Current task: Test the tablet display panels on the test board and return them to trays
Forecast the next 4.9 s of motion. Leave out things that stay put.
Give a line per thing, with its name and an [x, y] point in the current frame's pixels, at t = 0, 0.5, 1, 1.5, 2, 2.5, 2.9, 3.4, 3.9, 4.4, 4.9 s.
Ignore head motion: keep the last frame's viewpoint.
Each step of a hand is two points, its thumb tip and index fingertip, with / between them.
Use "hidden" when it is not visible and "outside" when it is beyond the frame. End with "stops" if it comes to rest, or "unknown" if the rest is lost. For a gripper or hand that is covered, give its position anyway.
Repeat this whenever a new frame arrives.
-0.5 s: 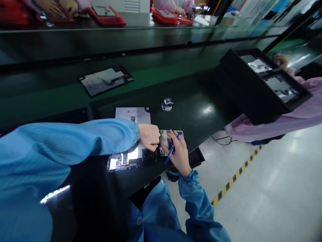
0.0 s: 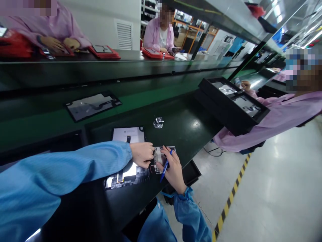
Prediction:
blue pen: [166, 167] [155, 167] [144, 171] [150, 167] [155, 165] [170, 161] [169, 163] [166, 162] stops
tablet display panel: [127, 157] [124, 153] [121, 152] [120, 151] [123, 152] [127, 150] stops
left hand: [149, 161]/[146, 161] [124, 146]/[126, 140] [123, 146]/[123, 146] [123, 145]/[123, 146] [137, 157]/[140, 155] [148, 158]/[147, 157] [149, 158]/[147, 157] stops
right hand: [159, 163]/[159, 153] [147, 156]/[142, 153] [127, 166]/[135, 172] [135, 157]/[141, 163] [138, 153]/[150, 155] [162, 147]/[163, 149] [159, 151]/[161, 150] [157, 153]/[159, 150] stops

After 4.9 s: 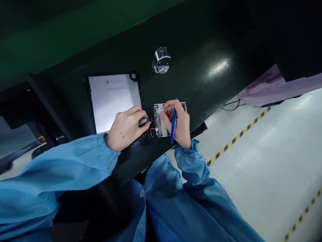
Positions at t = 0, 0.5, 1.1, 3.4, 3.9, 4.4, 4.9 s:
blue pen: [174, 125] [173, 125] [172, 125] [183, 125] [180, 126] [191, 149] hidden
test circuit board: [169, 119] [169, 119] [169, 119] [168, 122] [168, 121] [166, 131] [166, 131]
tablet display panel: [116, 110] [115, 110] [116, 110] [114, 121] [115, 122] [110, 120] [112, 122]
left hand: [148, 120]/[146, 121] [149, 120]/[147, 121] [149, 120]/[147, 121] [73, 109]/[82, 108] [75, 111]/[68, 105] [68, 110]/[95, 103] [73, 111]/[99, 104]
right hand: [162, 113]/[164, 109] [162, 113]/[164, 110] [158, 118]/[161, 110] [180, 107]/[177, 114] [178, 109]/[176, 118] unknown

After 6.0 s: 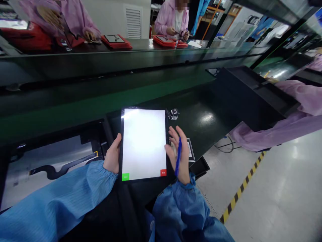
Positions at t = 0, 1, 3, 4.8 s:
blue pen: [178, 157] [201, 158] [185, 120] [184, 155]
test circuit board: [187, 151] [187, 151] [187, 151] [177, 150]
tablet display panel: [144, 144] [148, 144] [146, 150] [144, 148]
left hand: [122, 136]/[137, 136] [125, 137]/[138, 137] [129, 137]/[138, 139] [122, 136]/[129, 137]
right hand: [166, 142]/[176, 126] [177, 146]/[183, 153] [182, 110]/[170, 110] [177, 145]/[176, 144]

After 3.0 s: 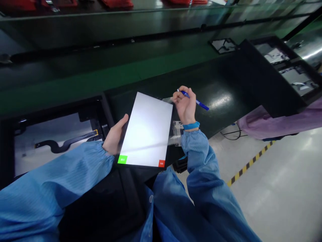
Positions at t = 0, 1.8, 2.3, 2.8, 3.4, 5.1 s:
blue pen: [194, 100] [189, 139] [174, 135] [178, 107] [196, 139] [214, 158]
test circuit board: [178, 133] [182, 134] [183, 134] [182, 136] [186, 134] [189, 135]
tablet display panel: [147, 130] [144, 129] [144, 125] [103, 98] [63, 72] [5, 89]
left hand: [129, 117]/[140, 119] [122, 116]/[130, 117] [122, 118]/[131, 115] unknown
right hand: [193, 86]/[178, 88] [182, 129]/[181, 128] [174, 132]/[175, 128] [179, 99]/[179, 91] [193, 128]/[192, 123] [203, 142]/[181, 128]

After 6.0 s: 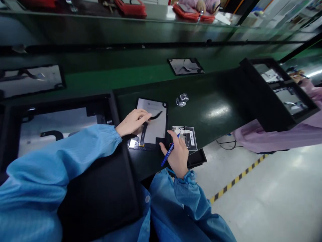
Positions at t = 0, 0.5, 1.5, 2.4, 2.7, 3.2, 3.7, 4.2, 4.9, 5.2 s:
blue pen: [170, 151] [165, 145] [185, 130] [183, 143] [183, 143] [181, 146] [187, 147] [185, 149] stops
test circuit board: [185, 138] [185, 138] [185, 138] [185, 138] [185, 138] [185, 138] [180, 139] [178, 140] stops
left hand: [151, 114]/[150, 123] [144, 119]/[150, 121] [148, 120]/[153, 120] [167, 130]/[169, 130] [171, 129]/[174, 130] [168, 130]/[169, 130] [166, 132]/[168, 131] [166, 135]/[167, 136] stops
right hand: [162, 142]/[168, 132] [146, 132]/[152, 137] [175, 112]/[170, 118] [172, 129]/[177, 130] [176, 128]/[180, 131] [175, 130]/[178, 132] [174, 143]/[181, 128] [174, 142]/[179, 130] stops

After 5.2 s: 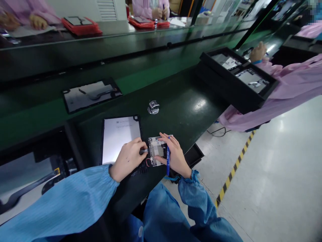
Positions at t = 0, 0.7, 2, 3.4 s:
blue pen: [168, 159] [167, 159] [167, 158] [166, 150]
left hand: [143, 150]/[145, 152] [143, 152]/[146, 152] [144, 151]/[146, 152] [148, 151]/[147, 141]
right hand: [154, 155]/[157, 140] [154, 156]/[157, 141] [153, 155]/[157, 141] [155, 142]/[163, 128]

